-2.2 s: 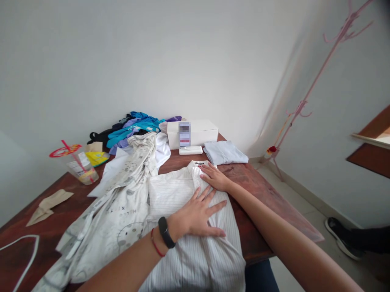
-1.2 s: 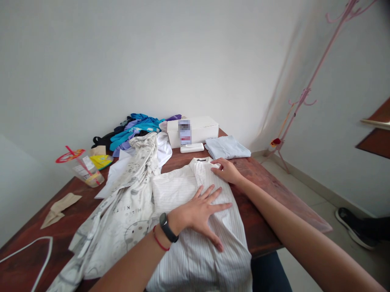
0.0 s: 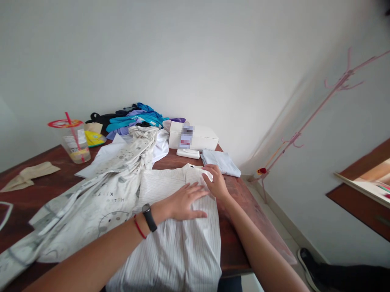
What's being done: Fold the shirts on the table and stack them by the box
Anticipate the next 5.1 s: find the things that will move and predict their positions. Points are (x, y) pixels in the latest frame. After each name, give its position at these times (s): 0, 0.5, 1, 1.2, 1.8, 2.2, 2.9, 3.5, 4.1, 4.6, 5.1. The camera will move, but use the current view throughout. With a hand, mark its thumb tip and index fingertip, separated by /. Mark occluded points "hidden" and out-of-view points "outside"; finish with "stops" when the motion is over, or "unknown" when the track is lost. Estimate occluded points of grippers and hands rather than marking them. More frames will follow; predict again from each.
left hand: (207, 220)/(208, 192) (198, 219)/(199, 181) (196, 218)/(199, 180) (197, 217)/(200, 181) (198, 219)/(199, 180) (200, 219)/(204, 180) (203, 218)/(206, 181) (202, 216)/(207, 185) (204, 206)/(207, 181) (204, 204)/(201, 172) (206, 207)/(207, 179)
right hand: (204, 174)/(201, 169) (188, 187)/(187, 174) (187, 186)/(188, 173) (187, 185)/(190, 171) (193, 181)/(191, 174) (205, 174)/(199, 178) (194, 190)/(188, 186) (194, 189)/(187, 183) (194, 187)/(188, 183) (200, 181)/(191, 180) (201, 181)/(192, 188)

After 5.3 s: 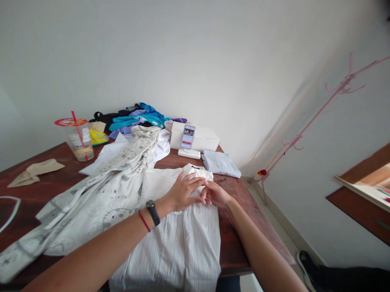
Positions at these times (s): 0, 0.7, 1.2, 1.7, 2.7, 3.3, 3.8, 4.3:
white striped shirt: (177, 224) (177, 224) (177, 224) (177, 224) (174, 230) (182, 233) (186, 235) (187, 234)
left hand: (207, 203)/(208, 183) (202, 185)/(210, 189) (201, 181)/(208, 183) (193, 186)/(194, 177) (165, 188)/(161, 175) (204, 184)/(205, 164) (222, 195)/(220, 166) (211, 211)/(204, 181)
right hand: (203, 181)/(194, 188) (208, 182)/(196, 188) (205, 178)/(195, 183) (201, 181)/(196, 179) unknown

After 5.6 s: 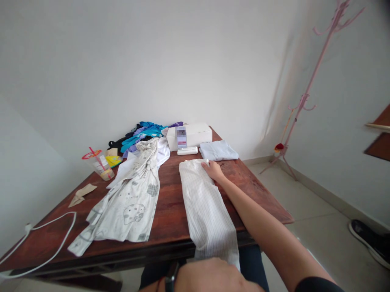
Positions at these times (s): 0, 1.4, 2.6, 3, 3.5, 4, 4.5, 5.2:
white striped shirt: (206, 213) (206, 207) (199, 205) (178, 203) (175, 206) (176, 219) (143, 223) (157, 222)
left hand: outside (198, 170)/(195, 168) (186, 163)/(184, 160) (157, 152)/(152, 149) (173, 238)/(176, 199) (169, 262)/(177, 207) (137, 278)/(156, 232) (157, 280)/(178, 245)
right hand: (202, 164)/(205, 167) (200, 167)/(203, 159) (194, 167)/(193, 163) (186, 191)/(180, 189) (198, 214)/(178, 200) (197, 249)/(194, 242) (180, 230)/(171, 208) (196, 246)/(197, 245)

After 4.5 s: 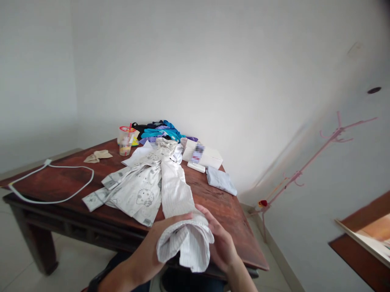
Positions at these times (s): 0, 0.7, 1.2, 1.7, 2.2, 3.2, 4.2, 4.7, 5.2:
white striped shirt: (180, 207) (182, 212) (184, 230) (182, 231) (182, 230) (188, 202) (192, 218) (194, 220) (190, 212)
left hand: (187, 241)/(195, 218) (194, 251)/(202, 236) (192, 258)/(203, 248) (181, 249)/(183, 232) (170, 248)/(176, 226) (180, 208)/(187, 199) (176, 241)/(194, 228) (194, 232)/(195, 242) (188, 217)/(180, 194)
right hand: (209, 226)/(197, 207) (214, 244)/(209, 244) (220, 249)/(215, 252) (198, 225)/(198, 234) (198, 225)/(199, 231) (198, 199)/(197, 198) (210, 234)/(210, 216) (213, 250)/(211, 229) (204, 201)/(203, 211)

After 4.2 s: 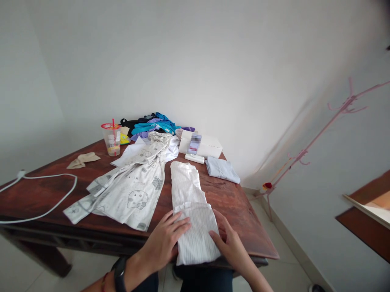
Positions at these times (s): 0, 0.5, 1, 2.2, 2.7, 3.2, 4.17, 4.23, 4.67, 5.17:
white striped shirt: (192, 215) (193, 220) (189, 209) (186, 204) (186, 211) (191, 209) (203, 201) (206, 199) (221, 164) hidden
left hand: (174, 243)/(194, 226) (188, 239)/(192, 247) (186, 216)/(175, 191) (199, 205)/(197, 189) (184, 195)/(184, 183) (184, 195)/(184, 184) (189, 180)/(189, 170) (188, 179)/(189, 169) (189, 189)/(191, 176) (190, 191)/(193, 182)
right hand: (212, 231)/(211, 210) (215, 251)/(212, 227) (203, 196)/(203, 207) (185, 209)/(182, 192) (190, 199)/(194, 189) (201, 201)/(203, 196) (210, 194)/(210, 189) (214, 191)/(214, 186) (225, 158)/(225, 156) unknown

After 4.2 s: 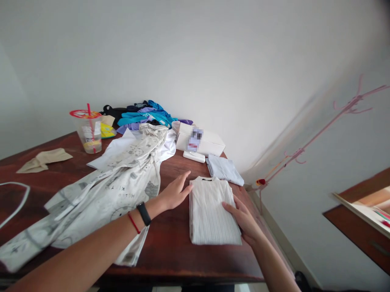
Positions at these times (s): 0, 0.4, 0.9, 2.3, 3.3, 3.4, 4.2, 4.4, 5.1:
white striped shirt: (213, 212) (230, 167) hidden (229, 168) stops
left hand: (190, 186)/(190, 173) (191, 198)/(193, 181) (191, 201)/(195, 188) (192, 195)/(196, 195) (192, 197)/(196, 197) (192, 197)/(196, 198) (192, 199)/(196, 198) stops
right hand: (223, 203)/(220, 195) (235, 161)/(233, 157) unknown

